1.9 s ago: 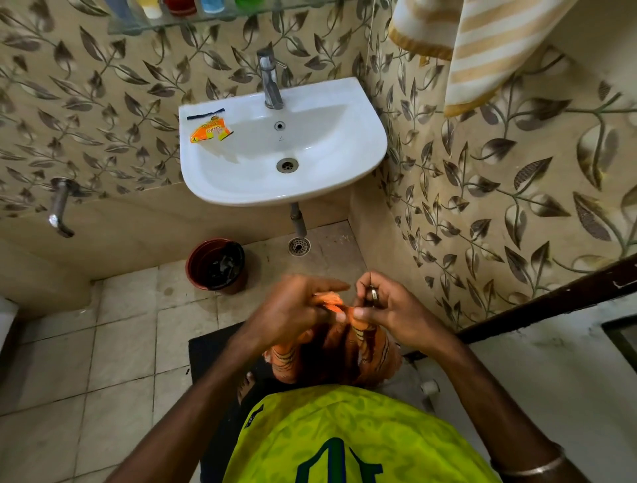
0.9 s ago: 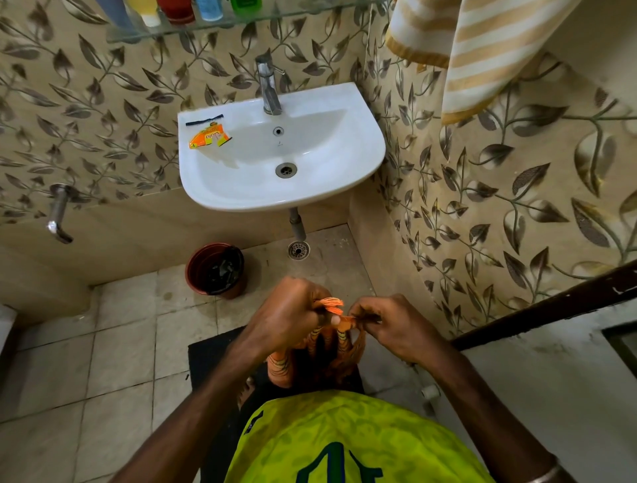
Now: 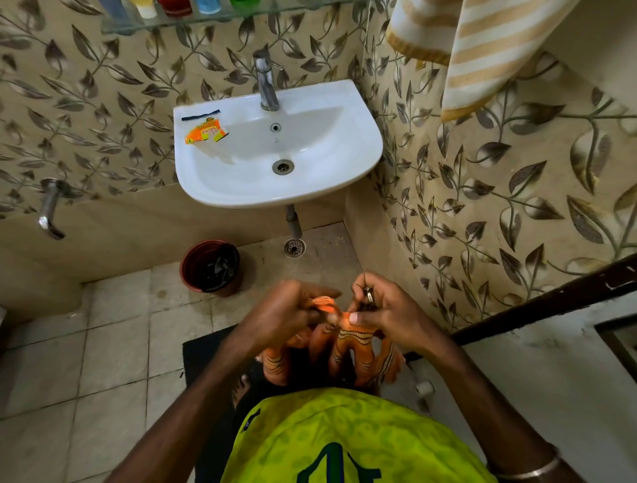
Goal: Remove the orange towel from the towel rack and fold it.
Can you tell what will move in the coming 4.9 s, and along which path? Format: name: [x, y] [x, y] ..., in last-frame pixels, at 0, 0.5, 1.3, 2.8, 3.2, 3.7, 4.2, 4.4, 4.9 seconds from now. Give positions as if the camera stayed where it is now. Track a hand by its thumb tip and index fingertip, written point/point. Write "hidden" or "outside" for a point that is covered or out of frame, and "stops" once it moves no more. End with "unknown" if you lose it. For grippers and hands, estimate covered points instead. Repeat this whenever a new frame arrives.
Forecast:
orange striped towel: [333, 349] [324, 344] [316, 329] [318, 325] [314, 322] [315, 330] [318, 335] [323, 336] [329, 335]
left hand: [332, 320]/[342, 295] [336, 315]/[335, 314] [309, 292]/[310, 286] [309, 289]/[305, 283] [303, 276]/[300, 273] [304, 259]/[302, 251] [316, 258]/[312, 262] [316, 273]/[321, 263] [318, 277]/[321, 278]
right hand: [350, 319]/[358, 303] [352, 323]/[345, 312] [363, 298]/[353, 279] [384, 321]/[386, 317] [396, 342]/[370, 326] [362, 313]/[356, 305] [321, 287]/[316, 283] [318, 282]/[314, 277] [325, 290]/[332, 290]

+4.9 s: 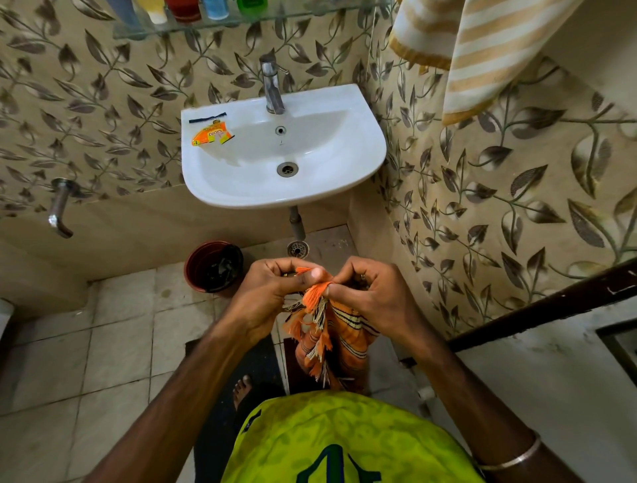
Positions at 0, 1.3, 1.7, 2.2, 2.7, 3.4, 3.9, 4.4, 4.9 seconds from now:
orange striped towel: [328, 334] [323, 337] [328, 332] [327, 322] [323, 322] [324, 334] [319, 333] [329, 349] [329, 342]
left hand: [319, 276]/[322, 277] [318, 292]/[330, 282] [320, 278]/[323, 264] [303, 266]/[317, 258] [298, 247]/[309, 249] [341, 287]/[336, 287] [314, 274]/[312, 275] [354, 312]/[343, 302] [324, 300]/[329, 290]
right hand: [326, 289]/[333, 289] [332, 298]/[327, 289] [328, 289]/[327, 281] [340, 307]/[334, 292] [334, 293]/[337, 290] [352, 316]/[345, 302] [346, 302]/[350, 297] [342, 307]/[344, 304] [357, 305]/[356, 301]

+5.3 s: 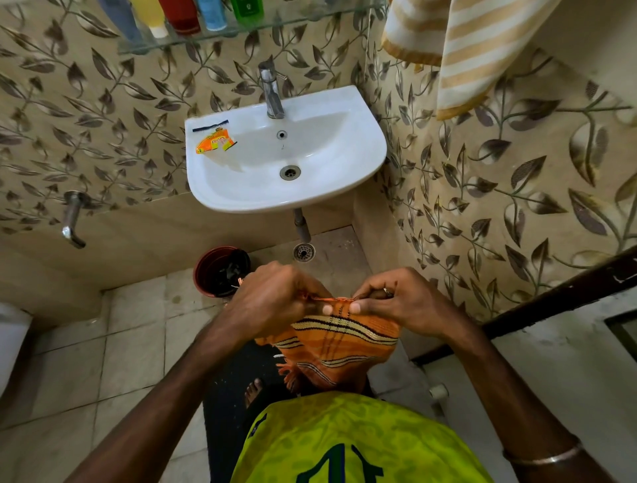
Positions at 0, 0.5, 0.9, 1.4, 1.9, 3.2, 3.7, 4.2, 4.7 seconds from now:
left hand: [335, 307]/[340, 293] [321, 293]/[326, 283] [310, 282]/[331, 278] [351, 300]/[355, 292] [325, 294]/[335, 286] [326, 298]/[319, 292] [357, 328]/[367, 270] [346, 313]/[339, 297] [327, 309]/[317, 294]
right hand: [352, 305]/[350, 303] [368, 314]/[367, 302] [357, 310]/[356, 306] [364, 323]/[356, 310] [370, 311]/[370, 304] [366, 314]/[368, 304] [352, 312]/[350, 306] [371, 337]/[364, 316] [365, 325]/[370, 316]

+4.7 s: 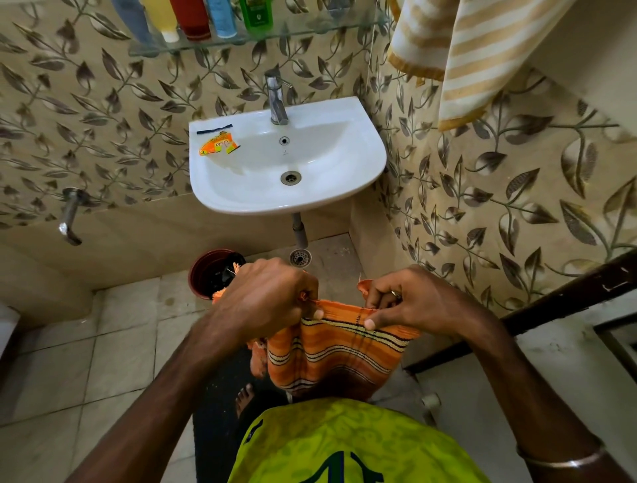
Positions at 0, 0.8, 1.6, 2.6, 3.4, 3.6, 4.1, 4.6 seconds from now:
orange striped towel: [328, 349] [341, 356] [335, 351] [326, 341] [340, 333] [330, 332] [326, 327] [327, 322]
left hand: [328, 308]/[318, 294] [344, 307]/[349, 300] [344, 326]/[363, 263] [334, 310]/[340, 272] [353, 297]/[342, 284] [352, 295]/[343, 283] [336, 291]/[330, 279] [325, 282]/[316, 271]
right hand: [365, 324]/[370, 315] [371, 344]/[364, 323] [359, 315]/[358, 311] [368, 309]/[362, 306] [388, 297]/[378, 284] [384, 284]/[374, 276] [384, 296]/[383, 284] [391, 289]/[389, 287]

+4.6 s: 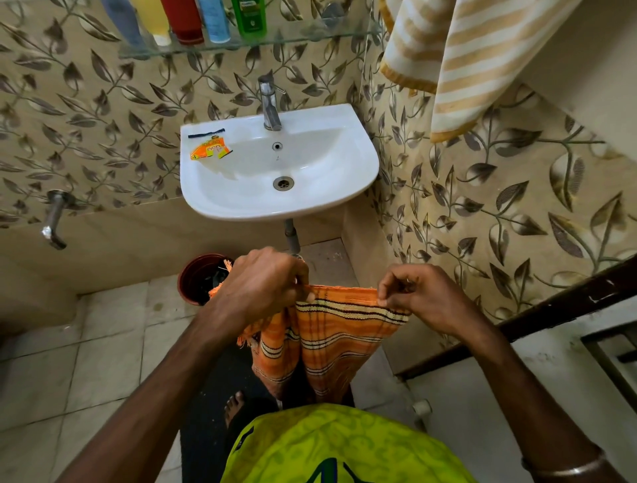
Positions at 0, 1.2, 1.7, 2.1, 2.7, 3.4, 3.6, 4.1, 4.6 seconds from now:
orange striped towel: [318, 334] [306, 333] [328, 328] [330, 319] [325, 336] [323, 325] [314, 312] [294, 295] [300, 290]
left hand: [316, 293]/[308, 281] [325, 265]/[321, 258] [296, 278]/[296, 268] [318, 260]/[323, 252] [326, 280]/[330, 262] [295, 255]/[307, 252] [279, 242]/[293, 239] [226, 227]/[238, 222] [191, 229]/[203, 225]
right hand: [383, 300]/[381, 298] [313, 283]/[310, 270] [333, 279]/[325, 273] [340, 274]/[338, 270] [331, 275]/[338, 279] [341, 305]/[346, 300] [350, 312]/[354, 307] [373, 289]/[370, 277] [383, 245]/[376, 240]

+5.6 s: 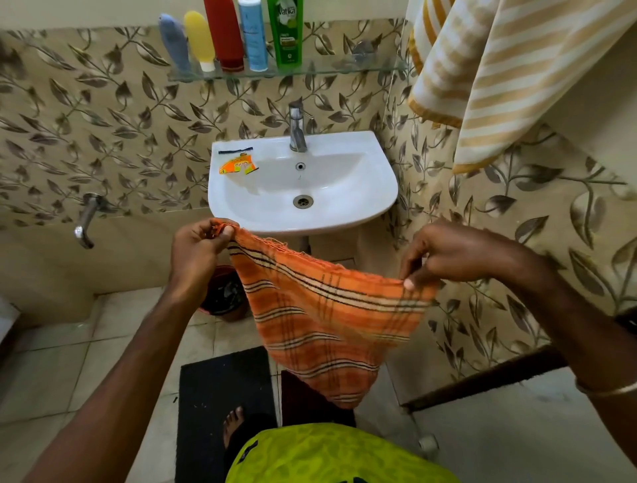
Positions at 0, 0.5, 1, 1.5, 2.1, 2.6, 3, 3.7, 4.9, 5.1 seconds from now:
orange striped towel: [323, 314] [319, 301] [302, 287] [315, 303] [334, 285] [323, 281] [307, 291] [323, 280] [292, 245] [307, 264]
left hand: [229, 229]/[237, 225] [227, 225]/[235, 219] [228, 220]/[236, 213] [248, 231]/[256, 224] [309, 248]/[315, 242] [318, 230]/[322, 214] [280, 217]/[287, 207] [280, 222]/[284, 214] [275, 184]/[267, 170] [240, 169]/[285, 182]
right hand: [408, 282]/[404, 286] [403, 252]/[397, 252] [393, 282]/[353, 252] [380, 293]/[339, 237] [337, 245]/[339, 208] [342, 206]/[344, 179] [341, 227]/[345, 215] [338, 231]/[338, 223] [323, 231]/[309, 218] [331, 202]/[313, 199]

